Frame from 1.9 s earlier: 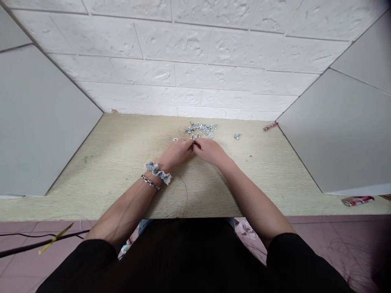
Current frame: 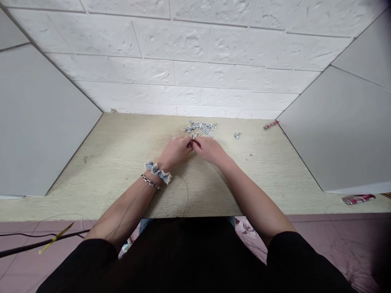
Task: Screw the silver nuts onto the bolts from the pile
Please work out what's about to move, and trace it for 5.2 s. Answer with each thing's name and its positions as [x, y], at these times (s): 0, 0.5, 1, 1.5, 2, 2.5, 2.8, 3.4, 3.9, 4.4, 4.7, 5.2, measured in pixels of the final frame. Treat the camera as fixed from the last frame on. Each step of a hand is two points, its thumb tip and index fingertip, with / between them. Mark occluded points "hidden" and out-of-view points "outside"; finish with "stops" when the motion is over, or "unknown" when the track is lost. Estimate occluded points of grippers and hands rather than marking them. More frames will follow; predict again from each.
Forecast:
left hand: [192, 146]/[193, 147] [191, 146]/[192, 148] [192, 147]/[191, 149] [191, 144]/[196, 139] [190, 144]/[194, 138] [193, 145]/[195, 143] [194, 145]/[195, 144] [190, 142]/[194, 137] [190, 143]/[196, 140] stops
right hand: [194, 143]/[192, 146] [195, 144]/[194, 148] [195, 144]/[194, 149] [193, 142]/[192, 141] [194, 141]/[191, 139] [193, 141]/[193, 144] [193, 141]/[194, 146] [194, 141]/[190, 138] [194, 141]/[192, 143] stops

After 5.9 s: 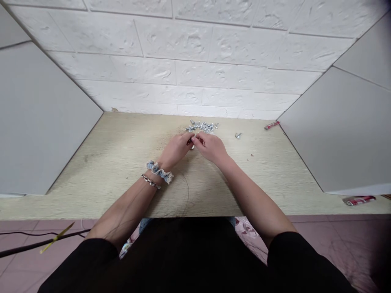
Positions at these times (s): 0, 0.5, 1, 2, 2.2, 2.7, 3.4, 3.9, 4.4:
left hand: [193, 143]/[197, 139] [191, 143]/[197, 139] [191, 143]/[197, 139] [192, 143]/[197, 139] [194, 142]/[197, 140] [193, 142]/[196, 142] [190, 139]/[189, 144] [189, 141]/[187, 148] [185, 141]/[193, 141]
right hand: [194, 139]/[195, 143] [194, 141]/[192, 141] [194, 141]/[192, 141] [194, 141]/[193, 141] [194, 138]/[196, 142] [193, 140]/[194, 144] [198, 143]/[192, 145] [192, 149]/[190, 150] [194, 139]/[192, 142]

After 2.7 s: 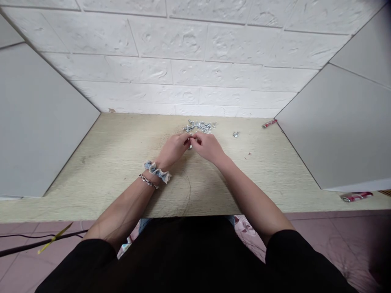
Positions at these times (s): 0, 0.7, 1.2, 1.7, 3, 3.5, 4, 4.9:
silver bolt: [189, 139] [187, 139] [187, 141] [187, 139] [191, 137] [173, 124] [170, 129] [180, 136]
left hand: [190, 142]/[193, 142] [187, 138]/[187, 143] [186, 141]/[184, 148] [182, 140]/[190, 141] [197, 138]/[197, 139] [177, 125]/[179, 126] [175, 130]/[175, 131] [187, 140]/[186, 137]
right hand: [190, 139]/[191, 144] [195, 143]/[189, 144] [190, 148]/[188, 149] [191, 138]/[190, 141] unknown

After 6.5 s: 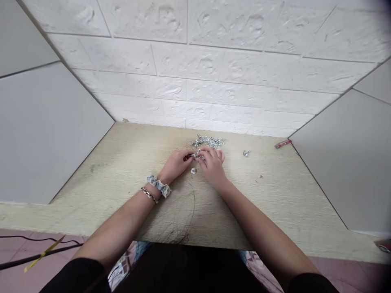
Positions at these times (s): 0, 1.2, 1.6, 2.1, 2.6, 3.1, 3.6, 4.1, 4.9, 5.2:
left hand: [193, 158]/[197, 156] [195, 158]/[200, 156] [196, 157]/[197, 157] [196, 160]/[198, 160] [194, 161]/[196, 164] [196, 162]/[197, 164] [197, 159]/[199, 159] [196, 160]/[199, 158] [197, 160]/[197, 164] [196, 159]/[199, 161]
right hand: [198, 158]/[197, 157] [199, 156]/[198, 159] [200, 158]/[199, 156] [197, 159]/[195, 157] [194, 161]/[198, 167] [199, 160]/[206, 164] [200, 161]/[196, 155] [200, 161]/[194, 156] [197, 163]/[200, 168] [198, 162]/[199, 153]

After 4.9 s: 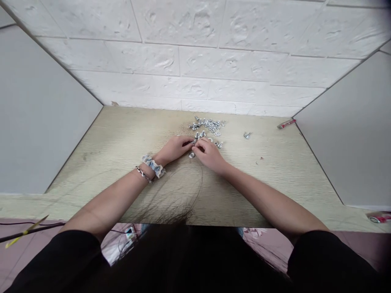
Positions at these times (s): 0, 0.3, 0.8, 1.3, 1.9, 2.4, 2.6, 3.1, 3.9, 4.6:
right hand: [194, 147]/[198, 152] [195, 146]/[196, 137] [197, 144]/[195, 141] [197, 145]/[198, 145] [198, 145]/[194, 142] [196, 146]/[192, 144] [196, 146]/[191, 139] [196, 146]/[194, 148] [197, 146]/[195, 146] [196, 146]/[192, 142]

